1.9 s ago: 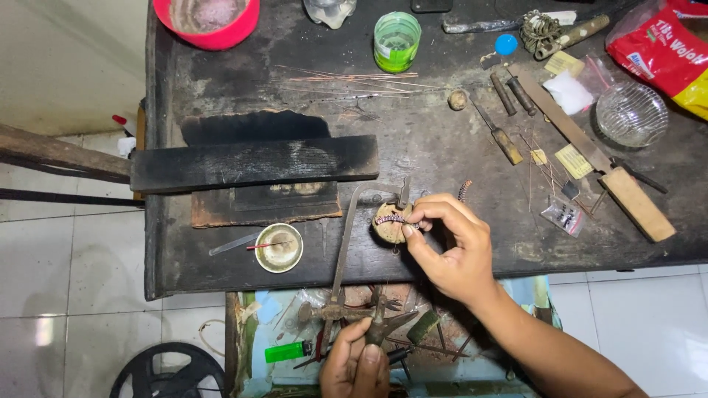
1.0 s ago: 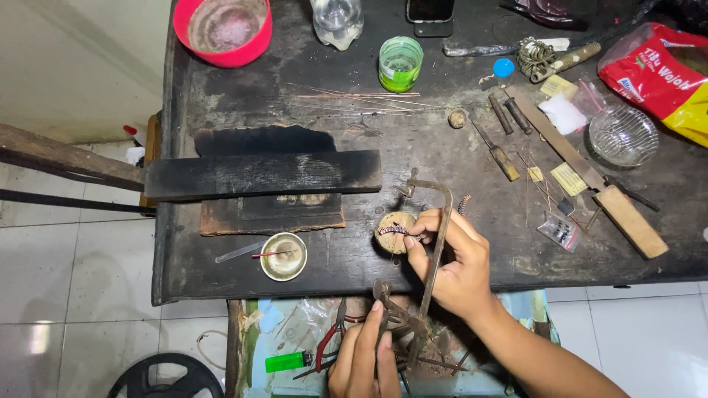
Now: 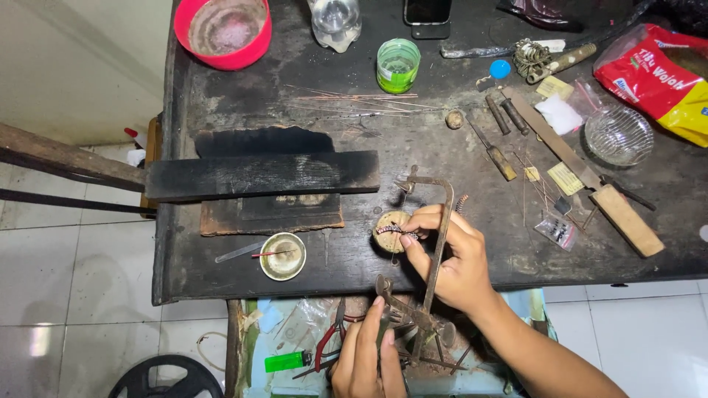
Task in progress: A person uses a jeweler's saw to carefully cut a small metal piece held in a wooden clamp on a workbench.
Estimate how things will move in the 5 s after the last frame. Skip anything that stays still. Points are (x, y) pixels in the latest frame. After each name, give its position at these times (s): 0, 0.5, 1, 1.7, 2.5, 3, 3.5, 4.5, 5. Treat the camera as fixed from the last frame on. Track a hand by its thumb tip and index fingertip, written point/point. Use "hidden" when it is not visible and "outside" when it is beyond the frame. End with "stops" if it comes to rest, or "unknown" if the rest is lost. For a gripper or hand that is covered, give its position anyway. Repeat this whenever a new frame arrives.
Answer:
jeweler's saw: (436, 268) (437, 266) (433, 266) (428, 262) (438, 273) (441, 285) (444, 285) (446, 266) (441, 280)
left hand: (383, 331)/(384, 300) (383, 332)/(383, 303) (384, 333)/(383, 304) (384, 331)/(383, 303) (385, 339)/(387, 312) (383, 358)/(384, 326) (392, 356)/(389, 325) (391, 332)/(391, 306) (389, 344)/(390, 319)

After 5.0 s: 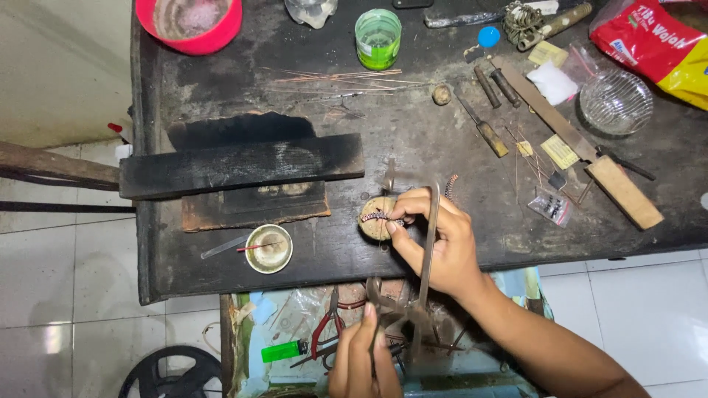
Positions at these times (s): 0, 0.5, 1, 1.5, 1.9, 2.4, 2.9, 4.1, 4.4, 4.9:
jeweler's saw: (427, 265) (416, 270) (415, 257) (383, 269) (342, 270) (331, 251) (331, 260) (330, 259) (329, 267) (312, 289)
left hand: (376, 333)/(376, 308) (373, 348)/(371, 317) (378, 332)/(373, 306) (375, 350)/(362, 317) (374, 343)/(369, 316) (371, 325)/(376, 300) (369, 339)/(378, 318) (370, 335)/(380, 319) (370, 338)/(376, 319) (359, 339)/(352, 322)

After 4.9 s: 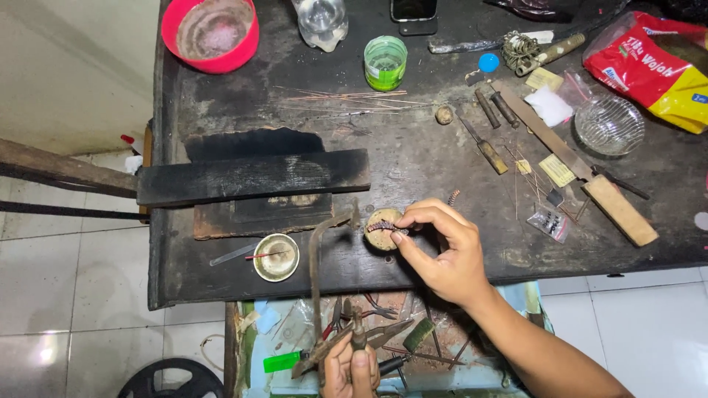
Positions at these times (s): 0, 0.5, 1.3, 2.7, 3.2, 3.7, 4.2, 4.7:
jeweler's saw: (315, 301) (340, 286) (341, 258) (333, 269) (335, 267) (335, 270) (320, 290) (319, 291)
small beaded metal strip: (388, 227) (385, 228) (384, 226) (387, 228) (384, 229) (383, 227) (386, 228) (421, 237)
left hand: (360, 351)/(353, 335) (369, 354)/(370, 330) (373, 333)/(372, 304) (372, 343)/(379, 323) (370, 341)/(379, 319) (372, 344)/(379, 321) (364, 365)/(363, 341) (361, 345)/(357, 325)
right hand: (395, 233)/(401, 227) (393, 235)/(394, 229) (393, 233)/(394, 229) (395, 234)/(398, 231) (394, 233)/(398, 230) (393, 232)/(398, 230) (394, 233)/(398, 231) (430, 244)/(446, 232)

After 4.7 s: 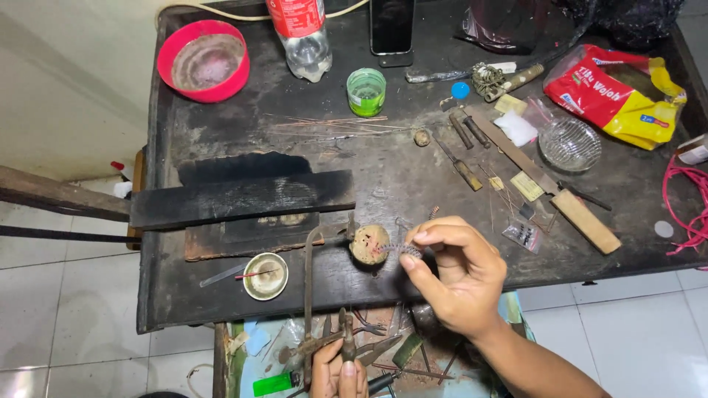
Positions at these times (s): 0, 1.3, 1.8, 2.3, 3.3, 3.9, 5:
jeweler's saw: (308, 310) (311, 310) (418, 292) (409, 280) (410, 277) (408, 290) (413, 300)
small beaded metal strip: (398, 249) (393, 272) (368, 246) stops
left hand: (350, 362)/(346, 342) (346, 361)/(341, 340) (357, 355)/(357, 328) (352, 340)/(353, 311) (356, 341)/(353, 308) (353, 355)/(353, 325) (359, 370)/(356, 337)
right hand: (406, 255)/(420, 243) (405, 284)/(426, 271) (377, 251)/(377, 246) (374, 255)/(374, 248) (373, 255)/(373, 248) (373, 254)/(378, 251) (377, 250)/(378, 245)

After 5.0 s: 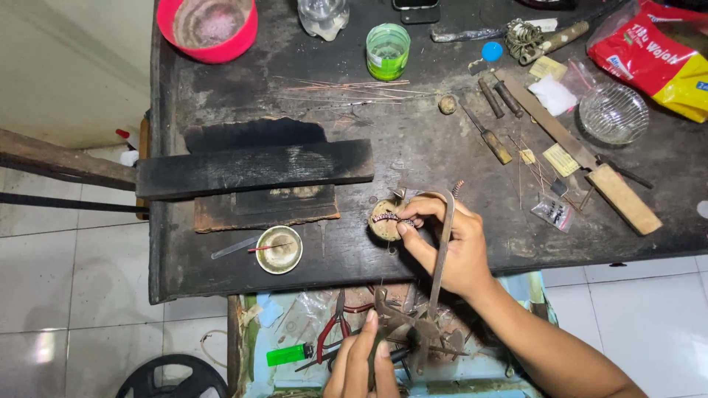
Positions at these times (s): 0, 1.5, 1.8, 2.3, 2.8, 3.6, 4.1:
jeweler's saw: (438, 276) (416, 264) (416, 262) (393, 263) (375, 260) (362, 255) (337, 257)
left hand: (379, 345)/(377, 312) (378, 332)/(371, 303) (379, 331)/(373, 298) (376, 331)/(368, 295) (378, 325)/(373, 299) (375, 322)/(374, 298) (368, 330)/(375, 306)

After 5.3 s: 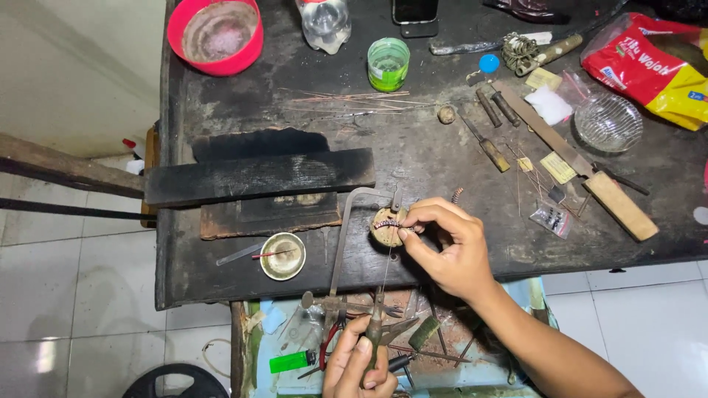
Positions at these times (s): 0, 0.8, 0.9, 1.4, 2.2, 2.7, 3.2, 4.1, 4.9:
jeweler's saw: (337, 265) (438, 272) (435, 270) (433, 261) (434, 252) (434, 250) (432, 250) (430, 261) (433, 280)
left hand: (369, 341)/(385, 319) (383, 330)/(373, 307) (381, 327)/(370, 302) (382, 320)/(374, 291) (384, 320)/(377, 289) (385, 319)/(378, 288) (386, 320)/(378, 288) (380, 329)/(380, 303) (380, 345)/(382, 319)

